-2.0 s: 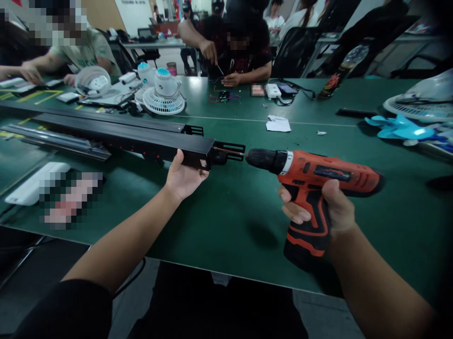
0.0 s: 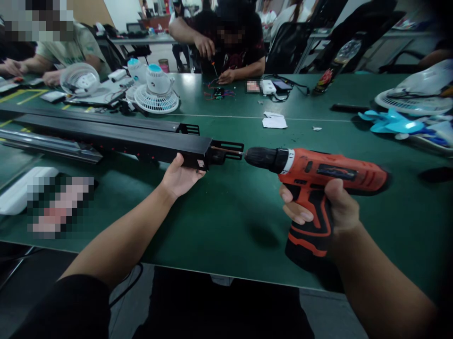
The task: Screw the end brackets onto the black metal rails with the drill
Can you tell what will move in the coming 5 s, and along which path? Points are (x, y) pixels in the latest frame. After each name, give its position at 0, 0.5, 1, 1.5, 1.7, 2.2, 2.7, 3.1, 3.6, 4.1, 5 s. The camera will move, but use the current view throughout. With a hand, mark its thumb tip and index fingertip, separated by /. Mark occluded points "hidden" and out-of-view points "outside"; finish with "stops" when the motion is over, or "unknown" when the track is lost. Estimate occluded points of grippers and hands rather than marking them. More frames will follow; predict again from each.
orange and black cordless drill: (314, 183) (315, 184) (314, 183) (315, 185) (312, 188) (312, 189) (311, 189) stops
black metal rail with end bracket: (123, 138) (122, 136) (117, 136) (113, 134) stops
left hand: (182, 148)/(196, 147) (182, 146)/(191, 152) (182, 147)/(191, 153) (182, 149)/(192, 152) (181, 150)/(192, 153) (177, 155)/(187, 156) (185, 157)/(182, 161) (185, 157)/(181, 163) (185, 155)/(182, 163) (184, 157)/(184, 162) (177, 149)/(193, 155)
right hand: (336, 180)/(287, 179) (333, 185)/(293, 194) (333, 181)/(290, 187) (336, 184)/(288, 180) (332, 186)/(288, 186) (332, 185)/(285, 181) (328, 187)/(284, 181) (327, 188)/(284, 181) (327, 187)/(287, 184) (328, 187)/(282, 179) (327, 187)/(285, 184)

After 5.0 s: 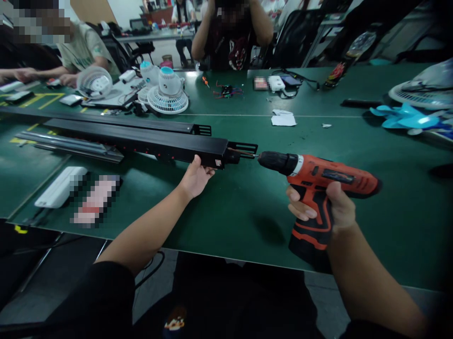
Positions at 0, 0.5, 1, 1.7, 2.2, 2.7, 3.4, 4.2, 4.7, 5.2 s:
orange and black cordless drill: (319, 186) (321, 186) (323, 186) (321, 187) (322, 187) (325, 188) (325, 186) (328, 183) (341, 171) (327, 179)
left hand: (197, 151)/(209, 155) (178, 156)/(201, 158) (181, 151)/(206, 153) (201, 152)/(208, 145) (199, 149)/(209, 149) (198, 151)/(208, 144) (201, 151)/(211, 148) (201, 153)/(212, 150) (202, 151)/(212, 147) (201, 154)/(214, 151)
right hand: (335, 184)/(298, 181) (339, 183)/(300, 180) (340, 187)/(298, 181) (326, 190)/(297, 184) (327, 190)/(298, 185) (339, 191)/(300, 184) (339, 187)/(303, 186) (340, 183)/(303, 180) (356, 168)/(312, 164) (349, 180)/(300, 174)

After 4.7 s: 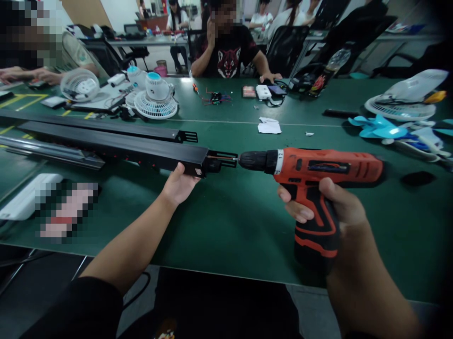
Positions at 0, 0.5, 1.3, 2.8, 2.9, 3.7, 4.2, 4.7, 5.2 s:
orange and black cordless drill: (311, 183) (300, 190) (300, 190) (301, 191) (300, 191) (299, 192) stops
right hand: (324, 180)/(286, 174) (319, 192)/(277, 184) (320, 193)/(275, 187) (320, 196)/(277, 191) (321, 195)/(276, 191) (313, 194)/(278, 196) (307, 196)/(278, 193) (300, 198)/(276, 194) (295, 201)/(276, 199)

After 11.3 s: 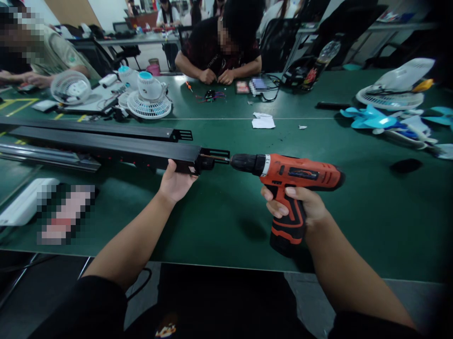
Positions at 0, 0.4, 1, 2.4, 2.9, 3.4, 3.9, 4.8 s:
right hand: (285, 191)/(266, 184) (284, 191)/(267, 186) (285, 191)/(266, 185) (286, 191)/(271, 196) (285, 191)/(271, 195) (286, 191)/(272, 195) (285, 191)/(269, 188) (285, 189)/(268, 194)

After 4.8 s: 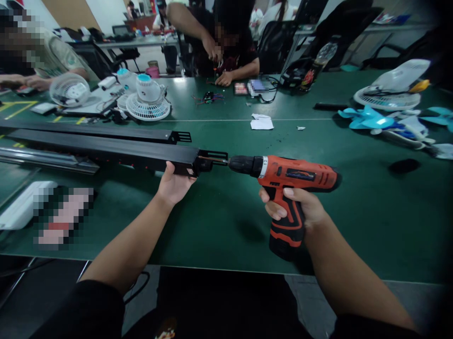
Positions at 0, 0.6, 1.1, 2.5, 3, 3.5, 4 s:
left hand: (169, 155)/(186, 157) (169, 155)/(186, 157) (169, 155)/(185, 155) (170, 158)/(185, 157) (168, 159)/(187, 161) (166, 161)/(186, 164) (166, 160)/(182, 166)
right hand: (283, 191)/(266, 196) (282, 186)/(260, 188) (278, 188)/(260, 188) (282, 188)/(263, 194) stops

